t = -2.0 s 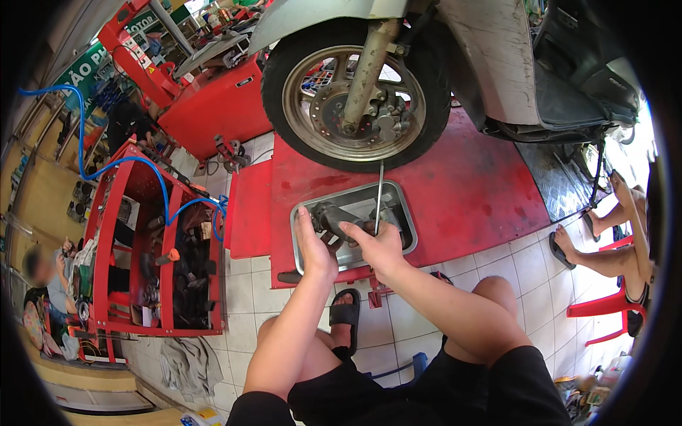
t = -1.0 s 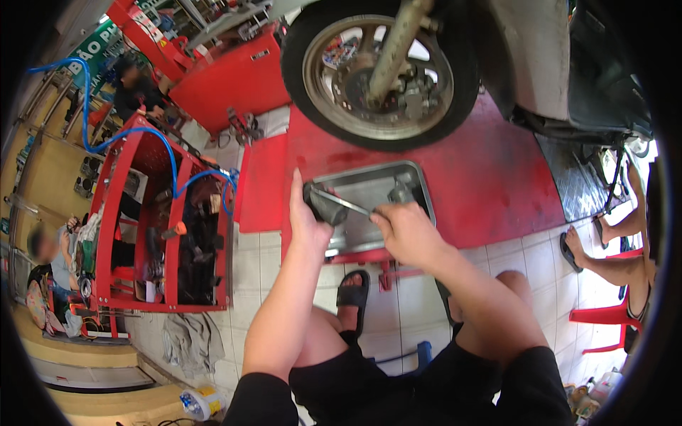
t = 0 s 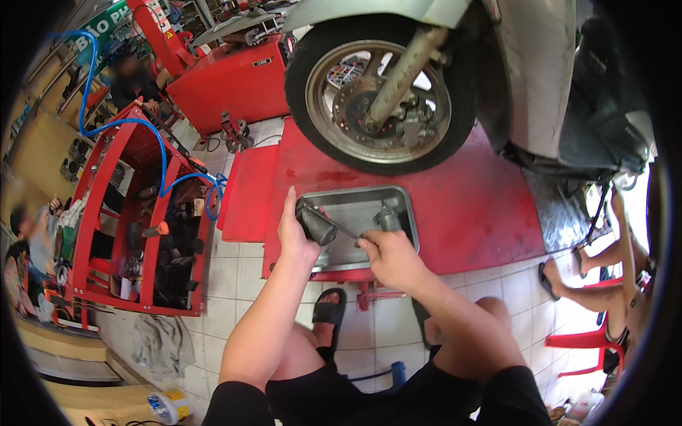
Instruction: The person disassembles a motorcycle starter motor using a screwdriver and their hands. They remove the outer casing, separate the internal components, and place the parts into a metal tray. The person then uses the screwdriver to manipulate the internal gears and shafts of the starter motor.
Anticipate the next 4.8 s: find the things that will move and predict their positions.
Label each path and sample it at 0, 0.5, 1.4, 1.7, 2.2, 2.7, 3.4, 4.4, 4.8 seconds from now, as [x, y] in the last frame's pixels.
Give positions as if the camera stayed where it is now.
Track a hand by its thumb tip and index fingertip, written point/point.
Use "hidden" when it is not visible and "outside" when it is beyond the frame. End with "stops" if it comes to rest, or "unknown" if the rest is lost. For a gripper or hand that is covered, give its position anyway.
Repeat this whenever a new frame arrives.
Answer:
dark metal starter motor: [317, 223] [323, 223] [324, 233] stops
long metal screwdriver: [346, 232] [352, 235] [352, 264] [355, 265] [356, 265] [354, 263] [350, 269] [355, 268] [358, 268]
left hand: [290, 187]/[304, 199] [303, 188]/[309, 196] [321, 190]/[322, 208] stops
right hand: [366, 241]/[365, 245] [365, 245]/[358, 252] [351, 284]/[347, 276] [353, 283]/[352, 268] [352, 282]/[348, 269] [350, 275]/[342, 264] [348, 277]/[346, 271] [349, 269]/[345, 270] [350, 267]/[347, 266]

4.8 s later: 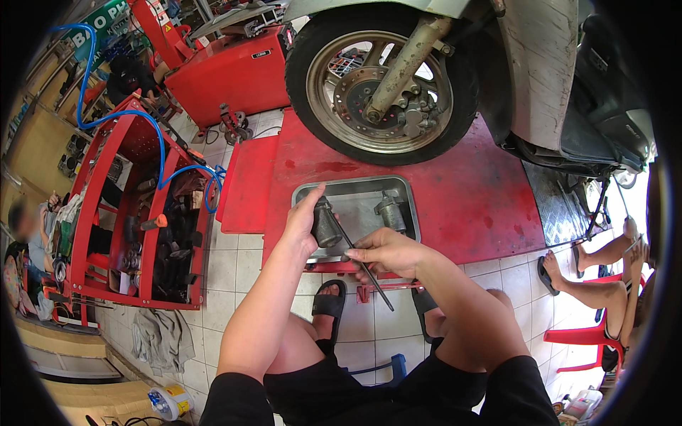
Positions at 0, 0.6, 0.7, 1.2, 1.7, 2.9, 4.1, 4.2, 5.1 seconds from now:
dark metal starter motor: [325, 225] [321, 227] [319, 231] [311, 241] [312, 244] [305, 237] [305, 221] stops
long metal screwdriver: [359, 260] [353, 261] [344, 264] [327, 274] [331, 279] [359, 265] [364, 242] [364, 244] [351, 248]
left hand: [320, 182]/[324, 201] [326, 191]/[321, 200] [327, 195]/[321, 204] [324, 210]/[316, 218] [326, 213]/[315, 218] [323, 218]/[310, 221] [315, 189]/[305, 199] stops
right hand: [351, 258]/[347, 258] [344, 264]/[347, 254] [340, 264]/[341, 257] [324, 276]/[325, 276] [323, 282]/[330, 282] [353, 261]/[353, 268] [367, 252]/[367, 249] [364, 254]/[364, 252] [356, 256]/[356, 252]

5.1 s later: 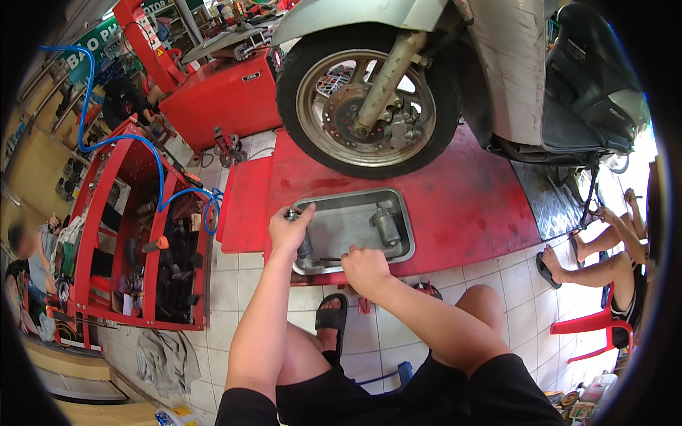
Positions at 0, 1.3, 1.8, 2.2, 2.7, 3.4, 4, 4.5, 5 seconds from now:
dark metal starter motor: [303, 239] [302, 234] [304, 230] [319, 224] [336, 227] [313, 234] [312, 236] [313, 240] [311, 253]
long metal screwdriver: [350, 260] [344, 263] [363, 243] [360, 219] [372, 217] [345, 242] [342, 247] [341, 248] [336, 278]
left hand: [312, 207]/[302, 217] [307, 201]/[300, 211] [297, 193]/[301, 207] [287, 194]/[315, 203] [296, 199]/[323, 204] [291, 199]/[307, 210] [294, 201]/[305, 209] [300, 203]/[303, 213] [312, 217]/[309, 229]
right hand: [354, 266]/[354, 264] [351, 268]/[350, 265] [375, 254]/[372, 249] [341, 244]/[363, 236] [346, 240]/[359, 245] [353, 253]/[352, 255] [352, 255]/[351, 261] [348, 258]/[346, 256] [332, 293]/[337, 283]

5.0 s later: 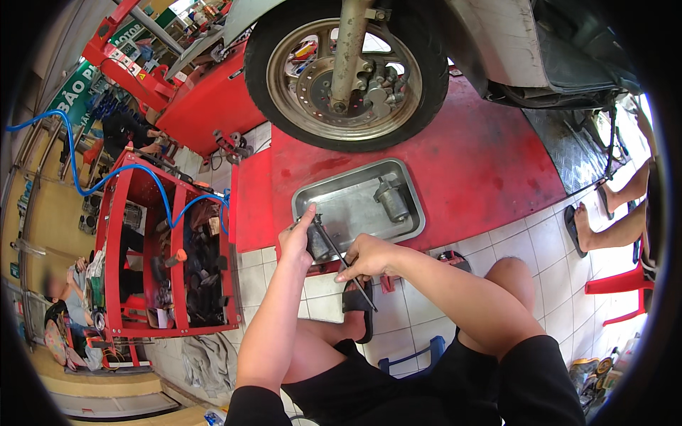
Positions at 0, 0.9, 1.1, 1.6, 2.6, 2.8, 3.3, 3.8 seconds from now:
right hand: [342, 281]/[349, 269] [344, 286]/[342, 275] [349, 285]/[345, 274] [346, 289]/[345, 274] [348, 280]/[345, 267] [342, 277]/[342, 272] [343, 275]/[345, 275] [339, 275]/[334, 275]

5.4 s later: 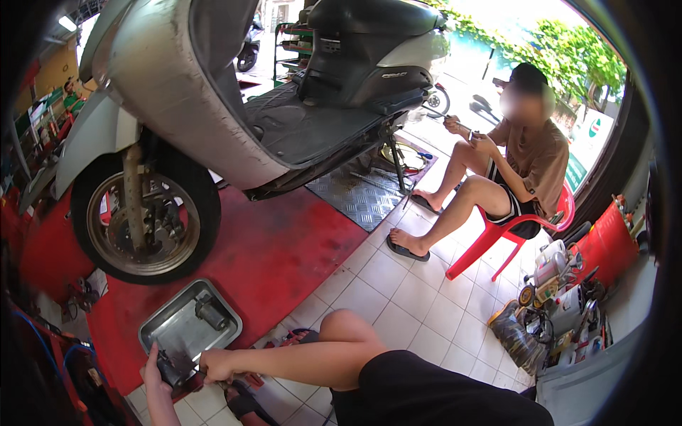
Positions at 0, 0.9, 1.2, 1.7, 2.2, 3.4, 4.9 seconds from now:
dark metal starter motor: [176, 370] [167, 357] [154, 359] [154, 352] [173, 351] [167, 357] [144, 349]
long metal screwdriver: [199, 372] [332, 354] [327, 347] [326, 335] [189, 328] [177, 330] [191, 353]
left hand: [155, 341]/[161, 351] [138, 331]/[146, 338] [130, 333]/[139, 341] [132, 325]/[141, 334] [157, 321]/[157, 328] [148, 328]/[151, 336] [115, 325]/[123, 334]
right hand: [210, 380]/[211, 376] [327, 369]/[334, 358] [331, 352]/[324, 349] [329, 352]/[326, 342] [182, 344]/[191, 340] [163, 344]/[167, 341] [196, 361]/[196, 353]

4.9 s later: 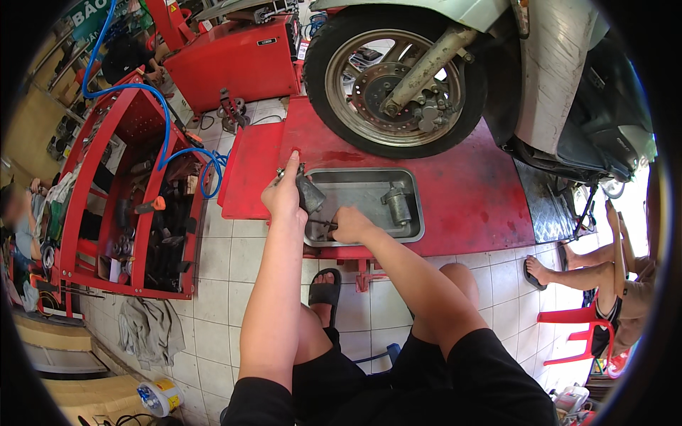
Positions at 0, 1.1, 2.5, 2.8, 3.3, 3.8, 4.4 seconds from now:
dark metal starter motor: [307, 193] [304, 197] [370, 205] [385, 200] [384, 197] [357, 203] [367, 218]
long metal screwdriver: [332, 224] [341, 217] hidden [409, 183] [408, 183] [403, 199] [445, 209]
left hand: [293, 154]/[292, 167] [296, 159]/[294, 171] [362, 164]/[382, 174] [366, 166]/[378, 177] [341, 174]/[381, 181] [319, 170]/[359, 182] [346, 172]/[367, 197]
right hand: [332, 233]/[335, 227] [333, 226]/[340, 222] [376, 199]/[396, 191] [383, 204]/[404, 187] [380, 207]/[404, 188] [399, 206]/[402, 191] [428, 204]/[417, 215]

